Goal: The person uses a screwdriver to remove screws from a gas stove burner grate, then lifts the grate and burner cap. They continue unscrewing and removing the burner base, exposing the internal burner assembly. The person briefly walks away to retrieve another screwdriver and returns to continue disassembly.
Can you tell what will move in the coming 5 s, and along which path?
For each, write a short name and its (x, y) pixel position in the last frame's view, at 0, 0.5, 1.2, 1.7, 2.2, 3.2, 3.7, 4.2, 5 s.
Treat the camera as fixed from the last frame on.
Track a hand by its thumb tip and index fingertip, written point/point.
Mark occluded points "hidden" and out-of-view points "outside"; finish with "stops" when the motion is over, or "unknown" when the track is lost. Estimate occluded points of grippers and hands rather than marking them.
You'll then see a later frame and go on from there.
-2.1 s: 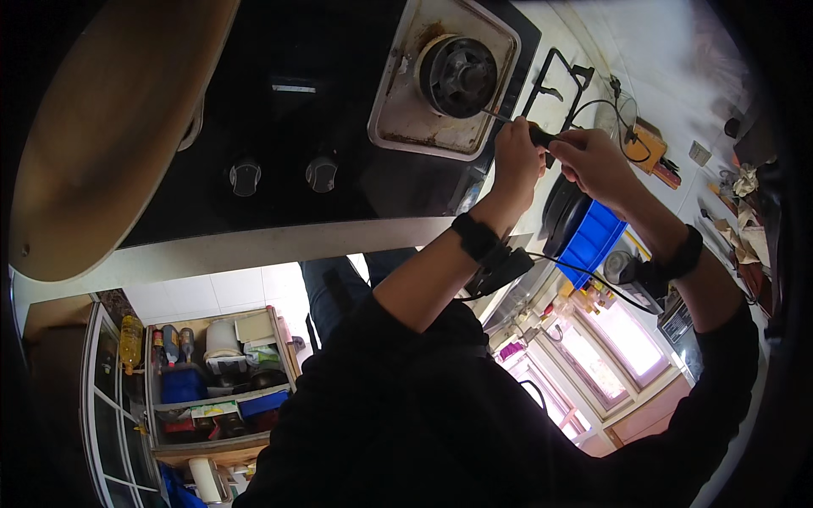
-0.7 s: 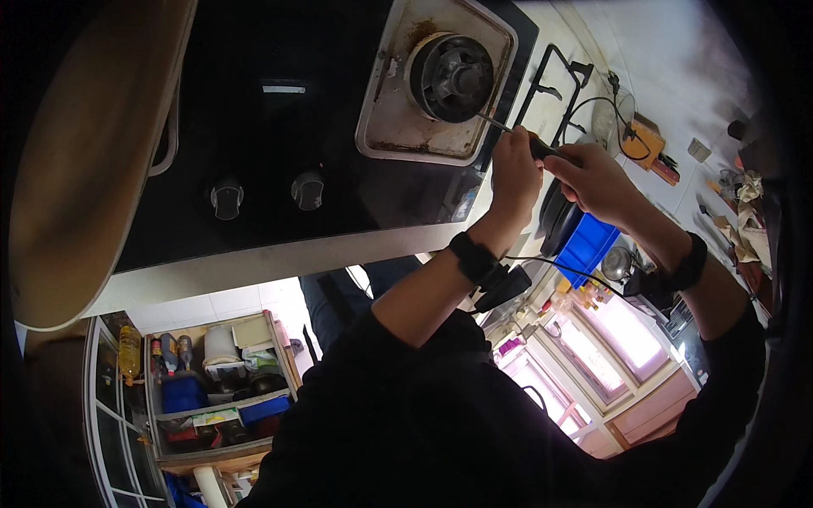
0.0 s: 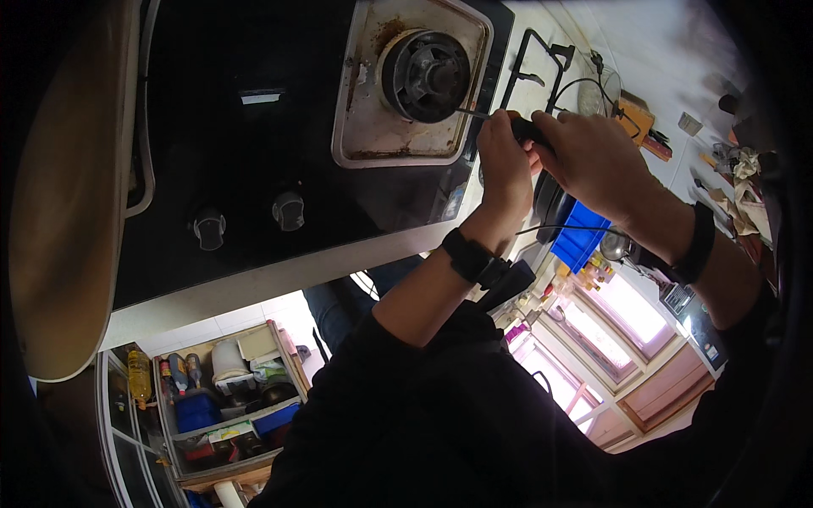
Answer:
black and red screwdriver: (520, 127) (541, 142) (530, 98) (530, 96) (529, 77) stops
left hand: (504, 114)/(522, 125) (531, 117)/(538, 136) (512, 77)/(526, 97) (514, 76)/(526, 91) (502, 59)/(525, 73) (510, 62)/(528, 75) (511, 63)/(527, 74) (511, 66)/(530, 83) (510, 61)/(529, 72)
right hand: (544, 149)/(551, 141) (557, 177)/(549, 153) (553, 127)/(545, 98) (558, 124)/(549, 93) (558, 103)/(542, 70) (558, 96)/(558, 97) (560, 98)/(553, 90) (555, 100)/(553, 116) (569, 100)/(565, 81)

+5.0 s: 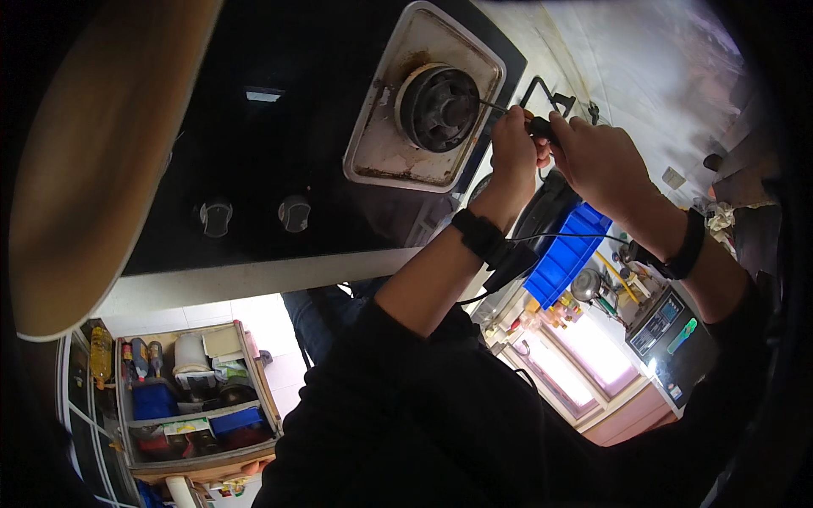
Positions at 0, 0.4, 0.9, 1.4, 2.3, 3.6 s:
black and red screwdriver: (536, 126) (538, 134) (469, 222) (489, 141) (479, 121) (465, 122)
left hand: (516, 106)/(532, 118) (516, 112)/(532, 135) (473, 209)/(465, 210) (397, 130)/(381, 98) (386, 143)/(372, 100) (392, 99)/(368, 100)
right hand: (564, 149)/(563, 132) (567, 165)/(550, 141) (472, 262)/(472, 228) (477, 172)/(478, 147) (470, 151)/(468, 126) (459, 150)/(457, 128)

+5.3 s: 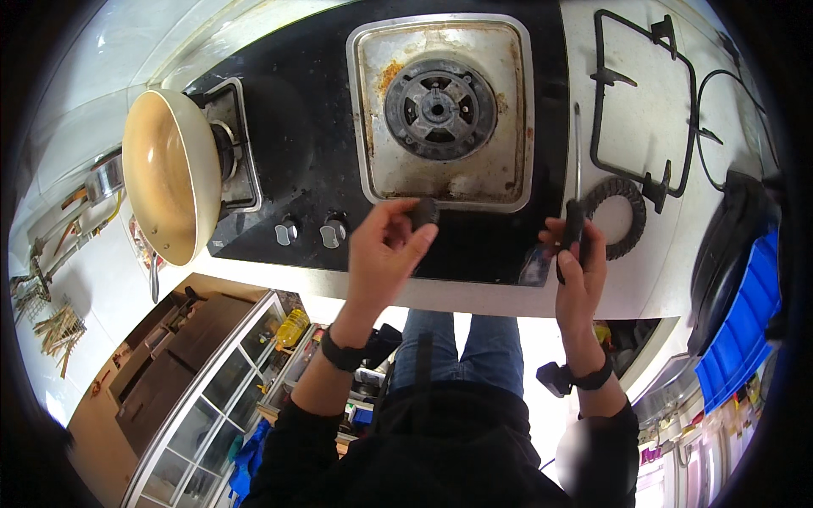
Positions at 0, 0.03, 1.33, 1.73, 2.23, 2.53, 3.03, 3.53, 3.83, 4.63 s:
black and red screwdriver: (574, 213) (576, 221) hidden (523, 335) (496, 193) (489, 142) (411, 135) (417, 135) (420, 134) (420, 151)
small round black burner cap: (424, 212) (434, 218) (613, 222) stops
left hand: (428, 225)/(411, 201) (438, 232)/(421, 207) (503, 284)/(503, 264) (456, 290)/(453, 270) (386, 255)/(386, 234) (394, 239)/(392, 218) (377, 230)/(373, 208) (374, 230)/(372, 208) (384, 230)/(381, 209) (456, 187)/(496, 189)
right hand: (563, 251)/(572, 213) (562, 259)/(572, 222) (503, 461)/(499, 442) (543, 374)/(562, 355) (509, 205)/(543, 141) (501, 146)/(532, 90) (424, 143)/(439, 78) (423, 138)/(443, 72) (435, 143)/(452, 77) (419, 184)/(452, 137)

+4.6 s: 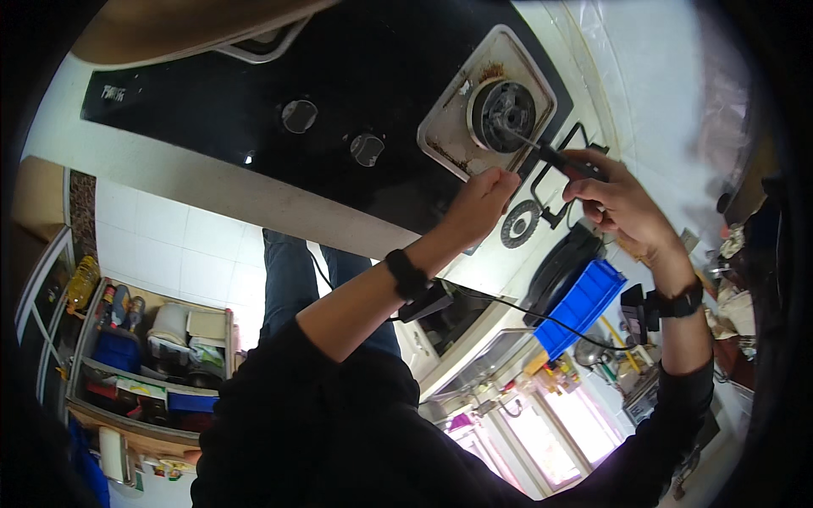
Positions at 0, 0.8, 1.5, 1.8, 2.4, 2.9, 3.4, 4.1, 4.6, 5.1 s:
black and red screwdriver: (550, 155) (558, 155) (559, 156) (561, 171) (557, 163) (558, 171) (559, 179) (563, 176) (567, 176) (557, 182)
left hand: (516, 174)/(521, 185) (530, 135)/(548, 146) (532, 134)/(549, 146) (534, 139)/(551, 153) (518, 137)/(536, 148) (513, 139)/(534, 150) stops
right hand: (575, 182)/(562, 160) (564, 169)/(556, 178) (564, 168)/(557, 164) (573, 169)/(560, 188) (564, 169)/(567, 195) (558, 181)/(562, 184) (566, 180)/(569, 202) (562, 182)/(564, 205) (561, 189)/(578, 203) (574, 184)/(557, 202)

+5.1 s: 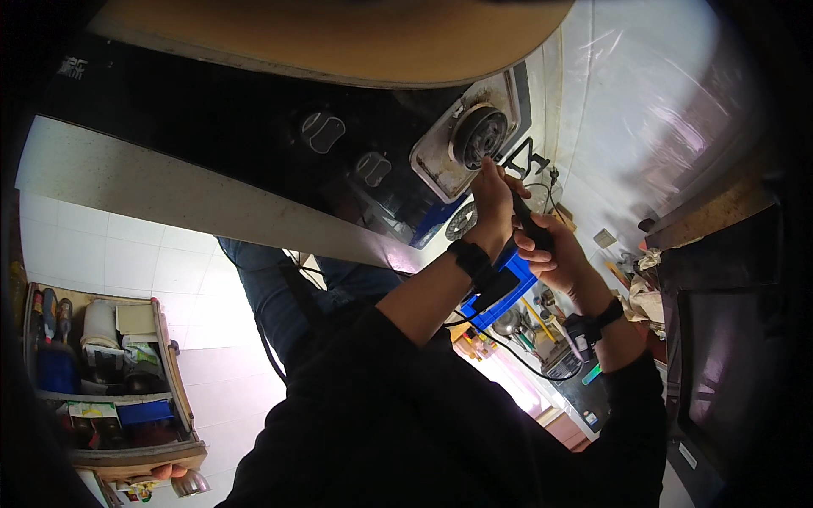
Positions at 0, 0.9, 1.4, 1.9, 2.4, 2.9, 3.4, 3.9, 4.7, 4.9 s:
black and red screwdriver: (518, 204) (522, 191) (526, 195) (521, 204) (530, 193) (510, 195) (514, 210) (412, 174) (447, 92) (444, 92)
round dark metal burner base: (481, 137) (481, 137) (481, 137) (481, 137) (481, 137) (481, 137) (481, 137) (481, 137) (469, 127) (469, 126)
left hand: (481, 155)/(502, 176) (490, 154)/(505, 170) (492, 155)/(508, 171) (482, 153)/(504, 173) (484, 154)/(505, 170) (479, 150)/(494, 169) (439, 192)/(439, 213) (425, 178)/(411, 167) (448, 104)/(434, 104) (447, 104)/(433, 102)
right hand: (534, 211)/(517, 222) (530, 213)/(534, 203) (531, 215)/(538, 207) (534, 204)/(518, 220) (531, 207)/(533, 193) (537, 209)/(520, 199) (503, 243)/(517, 230) (434, 217)/(444, 206) (469, 140)/(464, 142) (468, 141)/(463, 144)

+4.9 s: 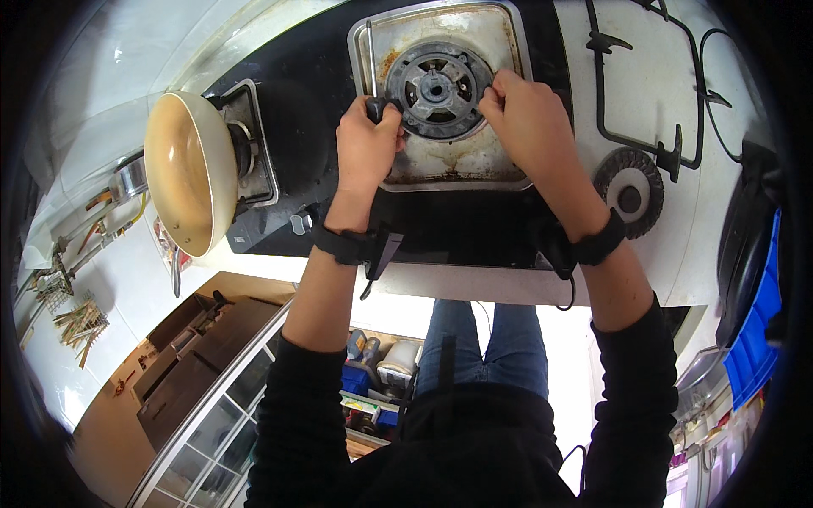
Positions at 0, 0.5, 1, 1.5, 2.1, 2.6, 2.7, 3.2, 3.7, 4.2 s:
black and red screwdriver: (375, 107) (375, 108) (375, 108) (377, 108) (379, 108) (380, 110) (379, 111) (382, 110) (371, 177) (395, 239)
round dark metal burner base: (438, 90) (439, 91) (439, 91) (438, 91) (440, 91) (439, 91) (439, 91) (438, 92) (433, 152) (450, 233)
left hand: (394, 106)/(392, 116) (394, 105)/(393, 115) (396, 106)/(394, 117) (397, 106)/(396, 116) (400, 106)/(398, 117) (398, 107)/(399, 121) (398, 107)/(399, 121) (399, 108)/(399, 119) (390, 173)/(392, 177) (411, 244)/(411, 243)
right hand: (487, 91)/(502, 96) (487, 92)/(500, 99) (487, 93)/(501, 100) (490, 95)/(503, 100) (496, 93)/(510, 99) (495, 94)/(510, 101) (496, 95)/(511, 101) (494, 95)/(510, 101) (502, 163)/(517, 170) (510, 238)/(517, 233)

